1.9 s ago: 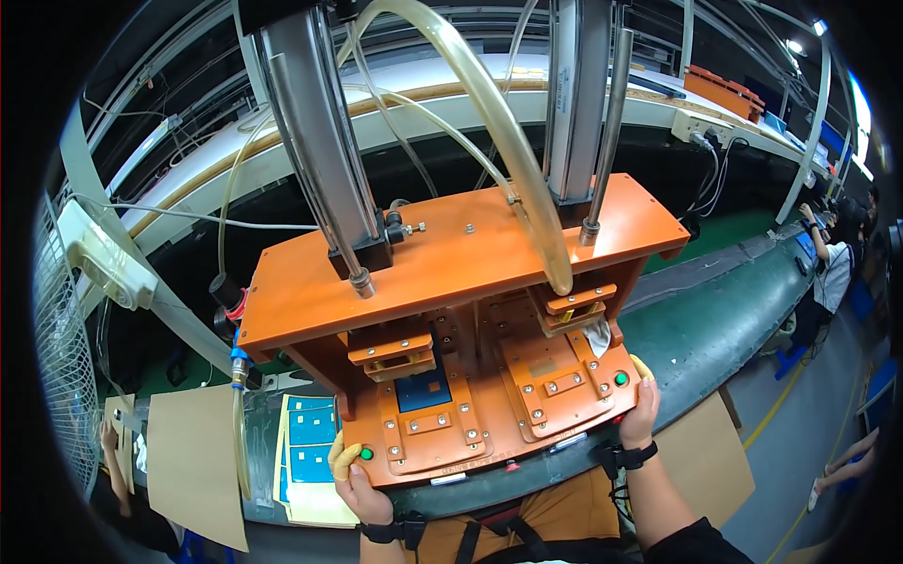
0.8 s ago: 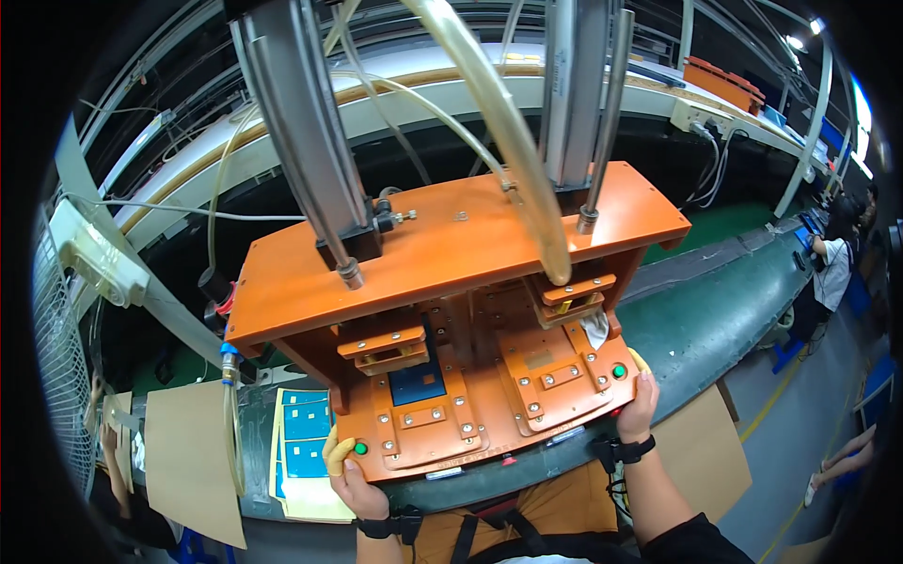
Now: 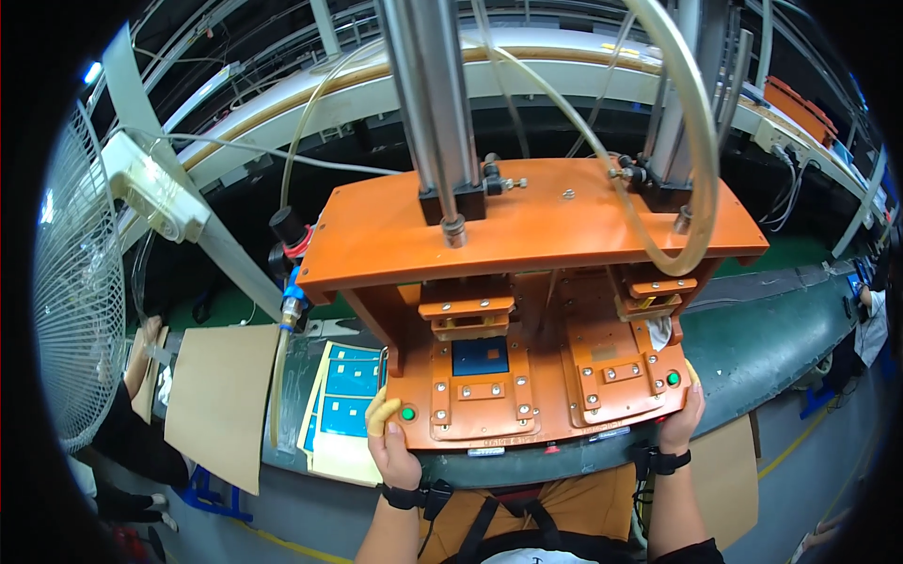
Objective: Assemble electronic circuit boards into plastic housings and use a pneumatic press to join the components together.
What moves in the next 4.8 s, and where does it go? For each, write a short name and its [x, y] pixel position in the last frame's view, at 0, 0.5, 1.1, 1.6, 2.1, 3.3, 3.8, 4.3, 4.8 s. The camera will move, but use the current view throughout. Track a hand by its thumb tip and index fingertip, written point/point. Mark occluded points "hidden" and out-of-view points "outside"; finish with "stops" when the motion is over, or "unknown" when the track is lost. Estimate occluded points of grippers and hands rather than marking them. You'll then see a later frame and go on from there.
black plastic phone housing: hidden hidden hidden [740, 249] [725, 248] [772, 396] [590, 477] [509, 419] [481, 377]
left hand: [388, 424]/[395, 401] [386, 440]/[374, 425] [370, 439]/[360, 419] [377, 406]/[374, 383] [372, 410]/[375, 391] [385, 407]/[372, 386] outside/[548, 526] [503, 505]/[504, 457] [468, 423]/[475, 361]
right hand: [697, 384]/[681, 362] [700, 382]/[683, 359] [691, 384]/[677, 364] [684, 383]/[673, 367] [707, 267]/[714, 262] [746, 453]/[732, 415] [595, 562]/[553, 522] [556, 517]/[506, 475] [565, 520]/[538, 488]

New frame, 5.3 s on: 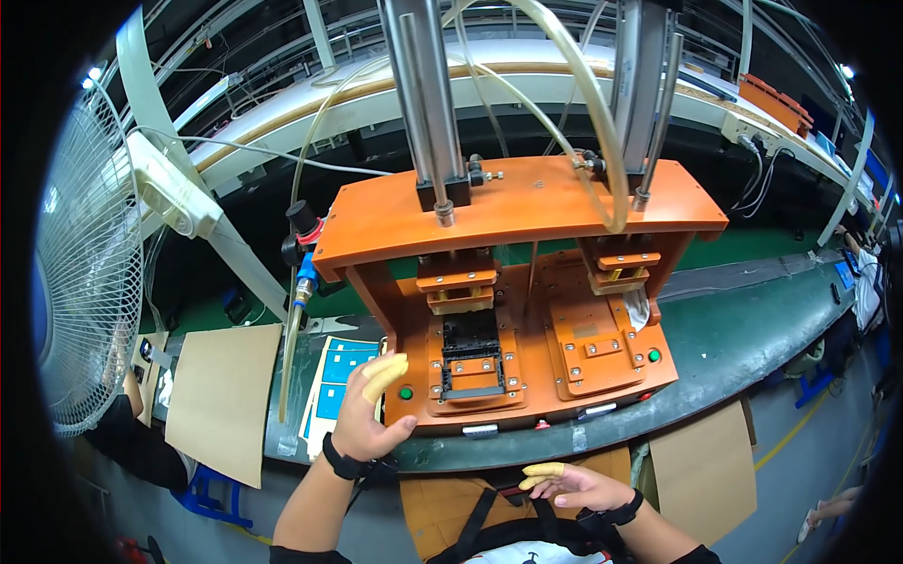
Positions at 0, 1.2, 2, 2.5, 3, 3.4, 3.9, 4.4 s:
black plastic phone housing: [471, 352] [471, 352] [471, 352] [505, 352] [709, 317] [675, 280] hidden hidden
blue adhesive film: [332, 402] [347, 402] [301, 462] [431, 411] [456, 352] [457, 337] [454, 343] [465, 338]
yellow backing sheet: [323, 434] [311, 436] [373, 418] stops
left hand: [420, 424]/[406, 368] [375, 423]/[371, 416] [251, 447]/[254, 445] [402, 363]/[401, 362] [419, 307]/[422, 292] [421, 291]/[432, 273] [428, 309]/[435, 292] [449, 328]/[449, 306]
right hand: [552, 504]/[529, 474] [384, 470]/[378, 449] [447, 475]/[435, 448] [581, 360]/[574, 350] [753, 347]/[748, 341] [691, 277]/[683, 277] [663, 274]/[656, 277] [684, 280]/[675, 286]

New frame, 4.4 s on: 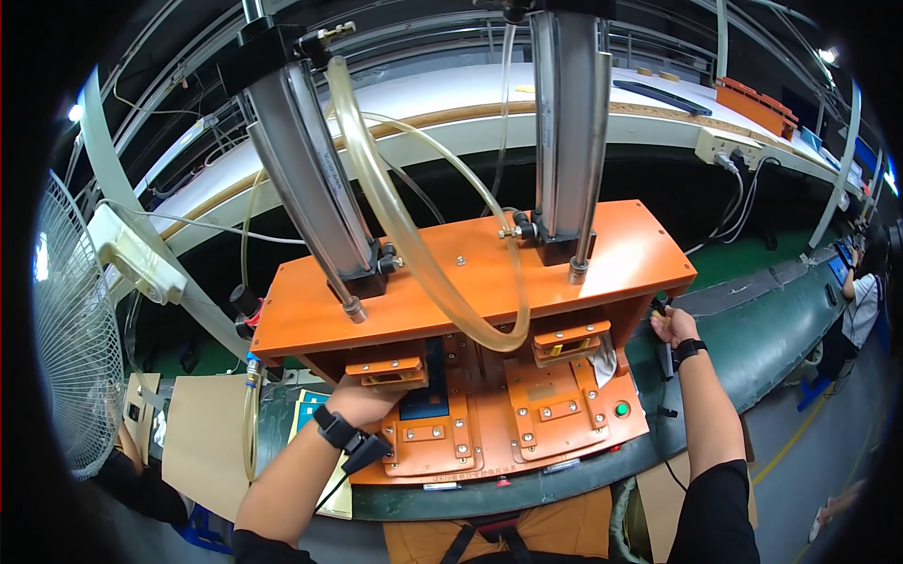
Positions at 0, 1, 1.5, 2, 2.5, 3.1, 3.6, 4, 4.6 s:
left hand: [410, 385]/[409, 362] [349, 457]/[338, 428] [349, 459]/[338, 427] [349, 451]/[342, 424] [349, 450]/[346, 423] [351, 453]/[353, 424] [344, 457]/[350, 433] unknown
right hand: [667, 305]/[658, 312] [640, 409]/[638, 383] [639, 412]/[643, 380] [637, 404]/[634, 378] [631, 407]/[628, 379] [629, 409]/[623, 382] stops

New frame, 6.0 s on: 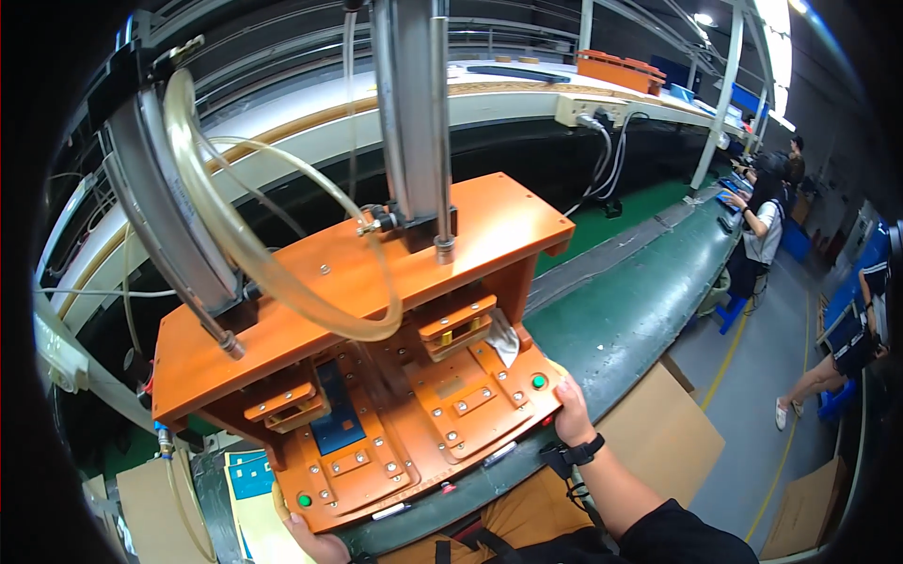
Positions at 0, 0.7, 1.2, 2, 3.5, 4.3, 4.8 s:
black plastic phone housing: [612, 209] [612, 209] [612, 209] [612, 209] [612, 209] [612, 209] [565, 229]
right hand: [558, 384]/[541, 361] [564, 382]/[544, 361] [567, 378]/[548, 359] [570, 376]/[547, 361] [566, 379]/[545, 360] [575, 305]/[568, 309] [552, 252]/[565, 236]

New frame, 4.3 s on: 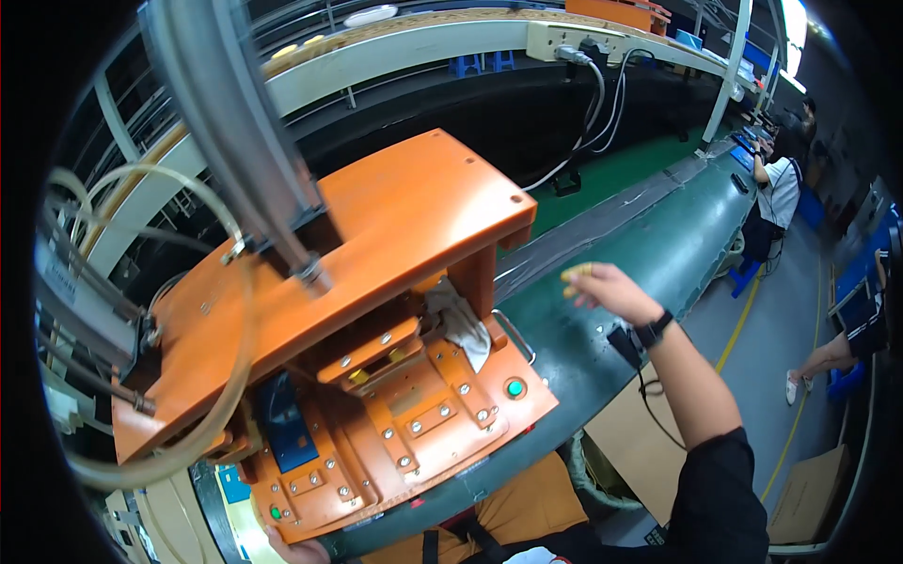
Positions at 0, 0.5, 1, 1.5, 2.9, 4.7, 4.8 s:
black plastic phone housing: [566, 182] [564, 176] [540, 170] [680, 372] [274, 500] [296, 467] [296, 467]
blue adhesive film: [234, 485] [234, 485] [234, 485] [234, 485] [234, 485] outside outside
yellow backing sheet: [250, 533] [250, 533] [250, 533] [250, 533] [250, 533] outside outside
left hand: [267, 527]/[265, 498] [264, 537]/[266, 510] [268, 535]/[277, 507] [276, 516]/[268, 493] [307, 518]/[292, 466] outside outside
right hand: [570, 279]/[563, 282] [547, 211]/[562, 191] [552, 201]/[565, 192] [655, 412]/[649, 371] [472, 546]/[437, 527] outside outside

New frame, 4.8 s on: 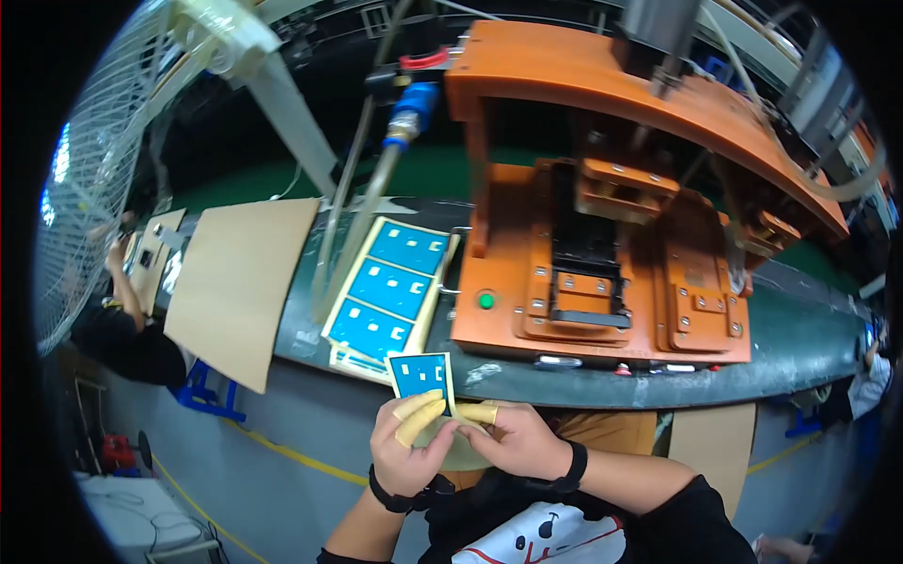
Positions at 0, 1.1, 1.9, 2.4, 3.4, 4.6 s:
black plastic phone housing: [586, 268] [586, 268] [586, 268] [584, 269] [768, 274] hidden
blue adhesive film: [420, 381] [536, 418] [538, 406] [513, 383] [537, 263] [584, 244]
yellow backing sheet: [453, 431] [649, 474] [665, 461] hidden hidden hidden
left hand: [447, 426]/[434, 404] [503, 409]/[502, 400] [493, 407]/[496, 398] [467, 349]/[469, 339] [509, 213]/[515, 193] [465, 357]/[477, 326]
right hand: [467, 433]/[454, 412] [643, 494]/[633, 492] [661, 482]/[663, 486] [604, 335]/[611, 307] [781, 306]/[773, 301] [767, 334]/[756, 338]

